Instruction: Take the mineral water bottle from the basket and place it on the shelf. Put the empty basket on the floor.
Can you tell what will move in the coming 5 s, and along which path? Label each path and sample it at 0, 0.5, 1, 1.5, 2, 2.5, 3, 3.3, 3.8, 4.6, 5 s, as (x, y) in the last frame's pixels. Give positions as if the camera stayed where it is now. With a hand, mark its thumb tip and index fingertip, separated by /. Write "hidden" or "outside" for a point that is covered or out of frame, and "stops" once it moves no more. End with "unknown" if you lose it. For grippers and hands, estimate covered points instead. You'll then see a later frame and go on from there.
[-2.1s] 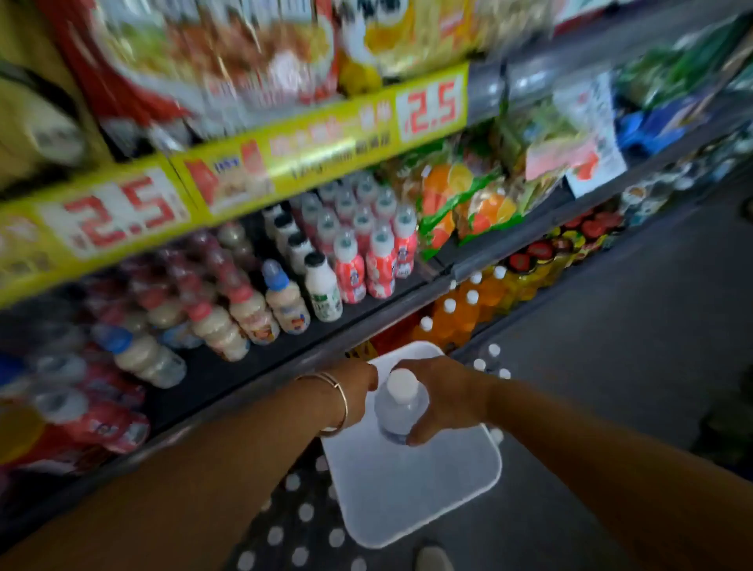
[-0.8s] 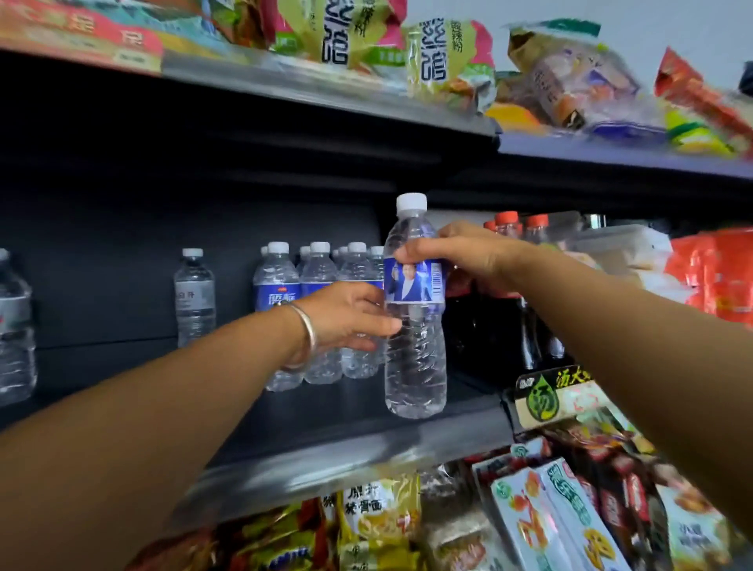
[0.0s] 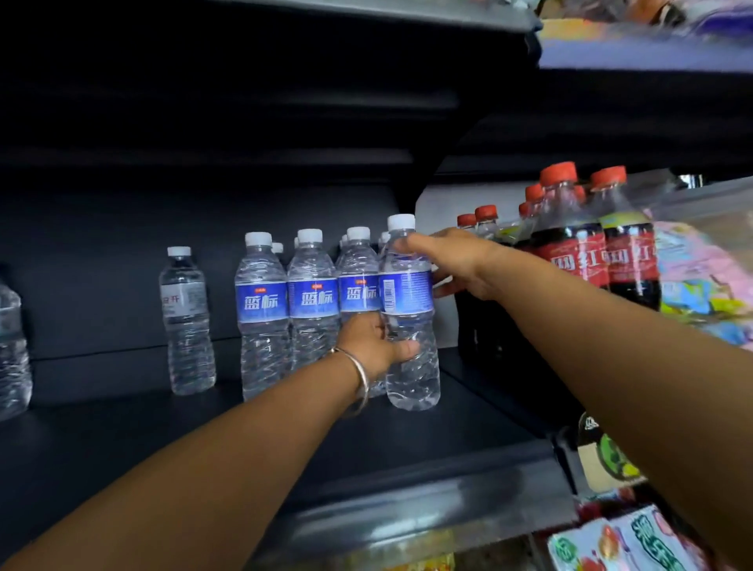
blue-label water bottle: (408, 313) (422, 313) (412, 310) (407, 309) (403, 309) (343, 381) hidden hidden hidden hidden hidden
left hand: (417, 346)/(403, 333) (427, 350)/(401, 347) (400, 359)/(398, 354) (383, 368)/(393, 362) (387, 376)/(395, 371) outside outside outside outside outside outside
right hand: (390, 244)/(401, 262) (402, 254)/(418, 263) (382, 258)/(413, 265) (381, 261)/(407, 269) (396, 287)/(416, 282) outside/(509, 559) outside unknown

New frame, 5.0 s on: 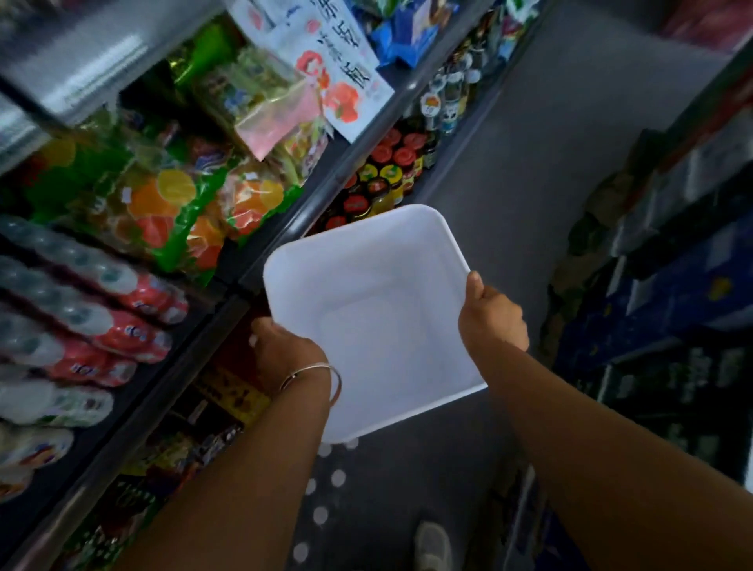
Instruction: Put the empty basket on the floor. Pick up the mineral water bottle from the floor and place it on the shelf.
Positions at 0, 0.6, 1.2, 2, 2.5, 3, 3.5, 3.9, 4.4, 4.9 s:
white plastic basket: (374, 320) (455, 217) (468, 218) (455, 226) stops
left hand: (279, 333)/(266, 321) (382, 196)/(382, 201) (420, 194)/(417, 195) (421, 198)/(420, 195) (431, 196)/(417, 186) (438, 199)/(426, 178) (396, 256)/(399, 232) (362, 345)/(363, 323) (349, 375)/(348, 354) (352, 375)/(351, 353)
right hand: (482, 269)/(473, 297) (545, 204)/(536, 225) (526, 214)/(518, 231) (502, 229)/(495, 242) (497, 226)/(495, 239) (475, 217)/(489, 197) (453, 266)/(445, 248) (416, 362)/(410, 346) (370, 382)/(378, 362) (361, 378)/(372, 360)

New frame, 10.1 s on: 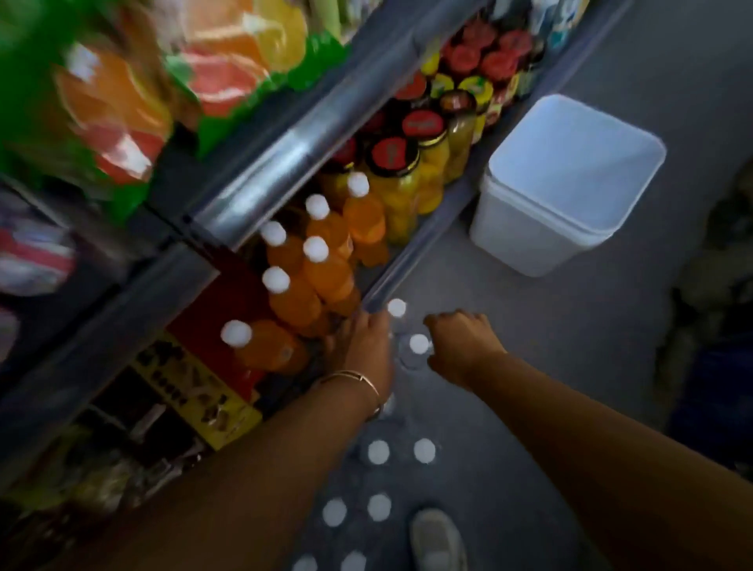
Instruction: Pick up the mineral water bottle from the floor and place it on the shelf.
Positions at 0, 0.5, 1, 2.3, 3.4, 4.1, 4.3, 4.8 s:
left hand: (386, 348)/(386, 312) (391, 360)/(377, 320) (391, 366)/(379, 320) unknown
right hand: (433, 347)/(428, 326) (407, 367)/(418, 330) (411, 371)/(419, 337) unknown

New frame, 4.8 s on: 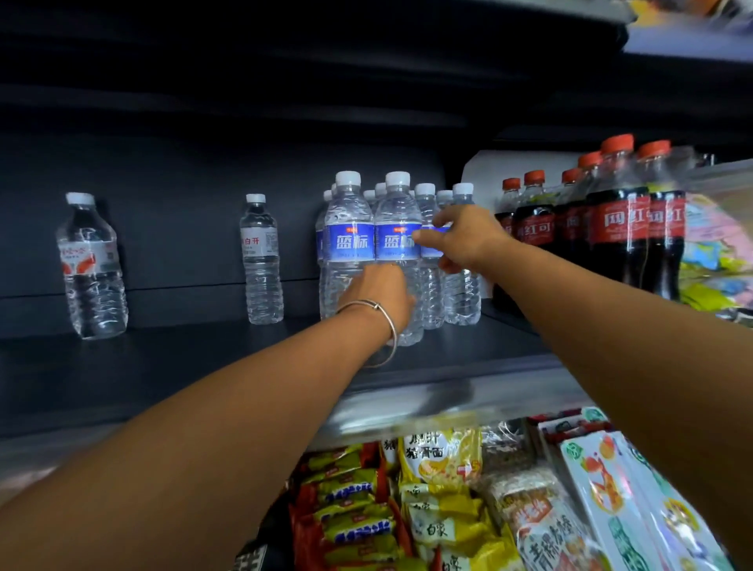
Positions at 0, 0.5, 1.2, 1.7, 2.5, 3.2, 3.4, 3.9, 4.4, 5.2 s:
blue-label water bottle: outside outside outside outside outside outside outside (611, 318) (495, 235) (451, 258)
left hand: (411, 295)/(400, 297) (661, 548)/(651, 493) outside outside outside outside outside (567, 346)/(542, 324) (474, 267)/(459, 266) (436, 282)/(445, 278)
right hand: (412, 236)/(431, 234) outside/(721, 515) outside outside outside outside outside (593, 247)/(561, 247) (472, 190)/(481, 194) (441, 225)/(442, 202)

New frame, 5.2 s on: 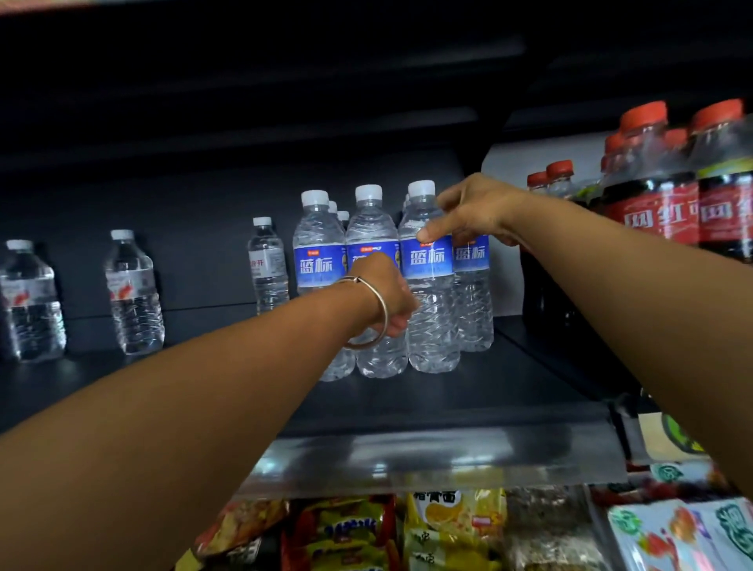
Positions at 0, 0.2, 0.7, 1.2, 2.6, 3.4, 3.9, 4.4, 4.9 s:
blue-label water bottle: hidden hidden hidden hidden outside outside hidden (309, 393) (495, 256)
left hand: (409, 306)/(413, 303) (416, 311)/(416, 310) (571, 419)/(568, 379) outside outside outside outside (451, 391)/(458, 335) (492, 317)/(472, 308)
right hand: (415, 240)/(430, 211) (412, 243)/(437, 222) (628, 358)/(584, 327) outside outside outside outside (434, 233)/(494, 238) (452, 198)/(504, 199)

